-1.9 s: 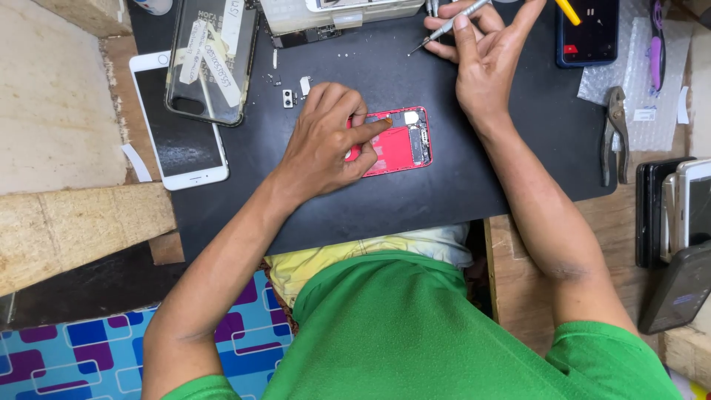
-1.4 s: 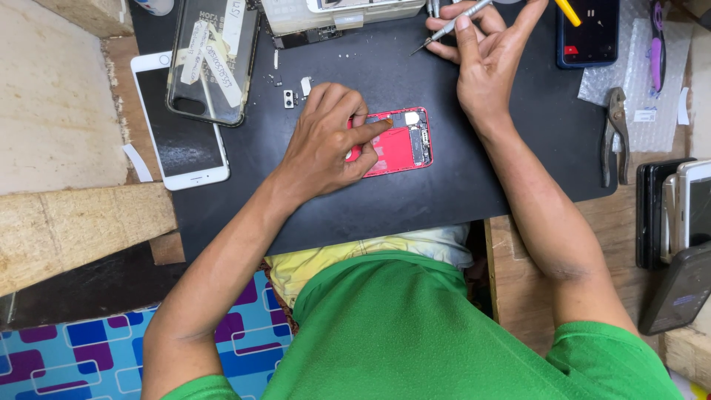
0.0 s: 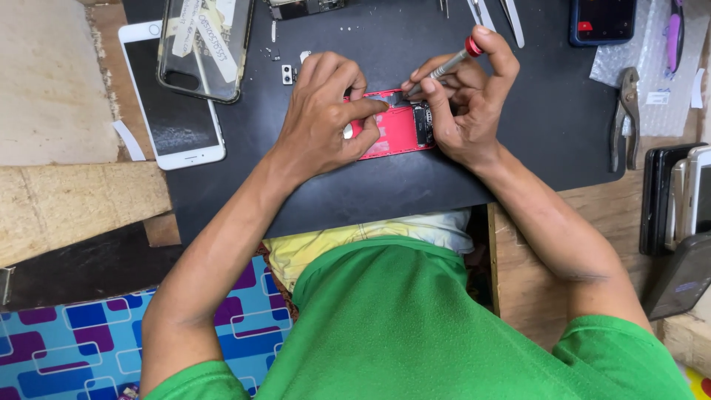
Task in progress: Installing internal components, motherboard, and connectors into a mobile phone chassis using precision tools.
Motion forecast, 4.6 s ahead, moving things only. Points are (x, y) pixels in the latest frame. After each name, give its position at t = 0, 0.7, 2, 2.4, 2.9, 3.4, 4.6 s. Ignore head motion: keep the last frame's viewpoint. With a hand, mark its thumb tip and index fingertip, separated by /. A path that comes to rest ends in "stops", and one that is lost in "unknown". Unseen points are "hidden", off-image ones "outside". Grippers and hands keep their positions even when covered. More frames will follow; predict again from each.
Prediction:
red-capped precision screwdriver: (446, 68) (443, 68) (416, 77) (416, 75) (501, 38) (487, 47) (482, 56)
left hand: (375, 114)/(380, 110) (375, 114)/(380, 111) (377, 123)/(376, 114) (376, 123)/(377, 114) (376, 114)/(394, 101) (391, 118)/(401, 102) (391, 118)/(395, 96)
right hand: (427, 79)/(474, 36) (423, 82)/(469, 40) (393, 92)/(423, 58) (393, 89)/(425, 52) (478, 45)/outside (460, 59)/(528, 11) (458, 69)/(519, 28)

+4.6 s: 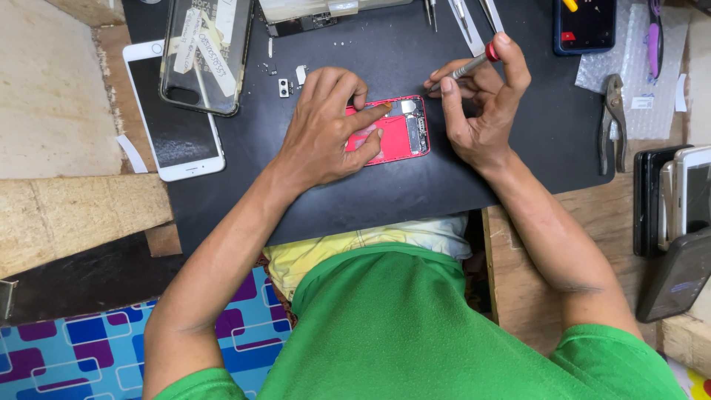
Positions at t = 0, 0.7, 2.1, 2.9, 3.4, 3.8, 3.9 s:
red phone chassis: (386, 131) (380, 143) (365, 144) (365, 144) (360, 149) stops
red-capped precision screwdriver: (467, 68) (449, 104) (496, 28) (490, 27) (359, 99) (345, 101) (345, 100)
left hand: (383, 127)/(386, 106) (354, 135)/(364, 117) (333, 184)/(307, 141) (332, 181)/(313, 132) stops
right hand: (445, 80)/(499, 41) (443, 114)/(443, 106) (499, 44)/(501, 33) (494, 37)/(493, 30) (346, 112)/(345, 98) (331, 118)/(341, 106) (331, 115)/(343, 106)

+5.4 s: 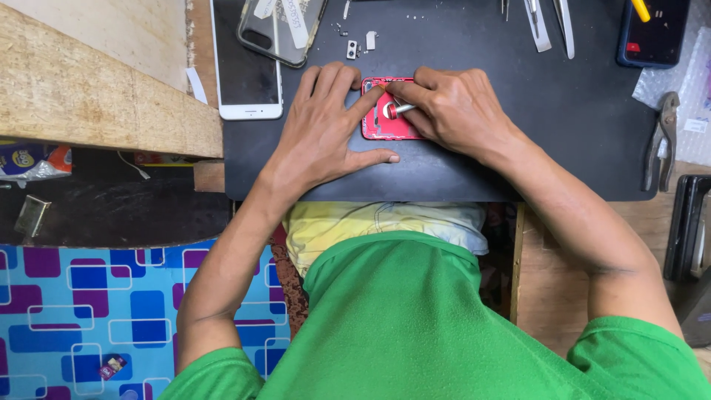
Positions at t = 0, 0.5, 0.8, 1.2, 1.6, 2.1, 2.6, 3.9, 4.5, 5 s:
red phone chassis: (407, 117) (404, 117) (403, 118) (403, 117) (419, 110) (420, 108) (417, 110) (415, 113) (426, 104) (426, 104)
red-capped precision screwdriver: (407, 108) (405, 116) (404, 118) (409, 113) (450, 82) (468, 29) (438, 43) (436, 66) outside outside
left hand: (403, 160)/(379, 88) (403, 154)/(381, 88) (403, 151)/(381, 89) (404, 151)/(380, 88) (400, 152)/(379, 88) (392, 141)/(376, 89) (393, 139)/(375, 86) (401, 143)/(382, 90) (384, 152)/(372, 98) (389, 152)/(366, 98)
right hand: (406, 105)/(390, 85) (401, 110)/(392, 85) (408, 110)/(395, 85) (403, 109)/(392, 87) (443, 85)/(418, 70) (449, 30)/(457, 24) (414, 48)/(435, 49) (411, 61)/(425, 62) (610, 11)/(595, 3) unknown

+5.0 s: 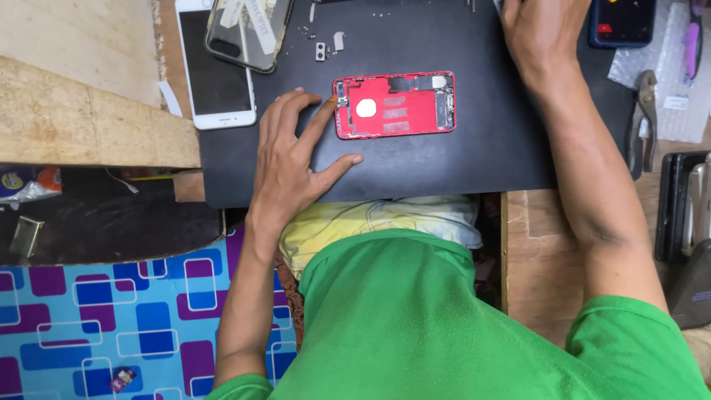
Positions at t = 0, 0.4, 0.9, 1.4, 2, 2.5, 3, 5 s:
red-capped precision screwdriver: outside outside (496, 3) stops
left hand: (361, 155)/(333, 103) (356, 147)/(332, 103) (352, 145)/(332, 105) (353, 146)/(335, 107) (345, 136)/(329, 105) (347, 138)/(329, 108) (347, 136)/(332, 106) (316, 120)/(300, 78)

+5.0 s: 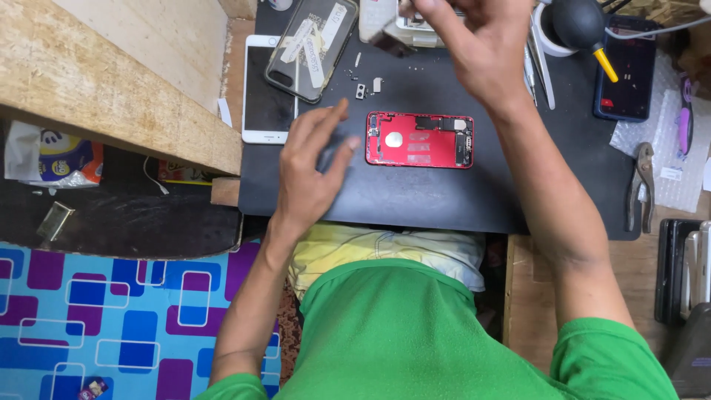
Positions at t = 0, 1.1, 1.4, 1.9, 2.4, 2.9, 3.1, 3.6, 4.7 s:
phone motherboard: hidden (429, 108) (423, 106) (424, 104) (424, 105) (428, 121) (424, 124) (418, 124) (415, 130)
left hand: (356, 142)/(349, 106) (404, 131)/(414, 117) (397, 124)/(409, 111) (395, 100)/(411, 98) (379, 110)/(388, 102) (364, 125)/(376, 117) (365, 127)/(374, 119) (365, 132)/(374, 122) (371, 134)/(375, 125)

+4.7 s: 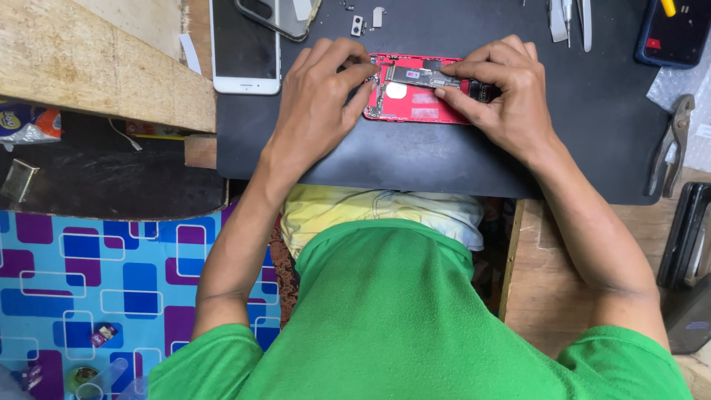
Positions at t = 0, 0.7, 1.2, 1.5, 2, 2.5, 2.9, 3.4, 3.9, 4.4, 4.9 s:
right hand: (436, 89)/(444, 70) (436, 89)/(443, 70) (440, 91)/(447, 72) (440, 87)/(448, 68) (438, 80)/(446, 61) (435, 80)/(443, 62) (433, 77)/(439, 59) (434, 76)/(439, 57) stops

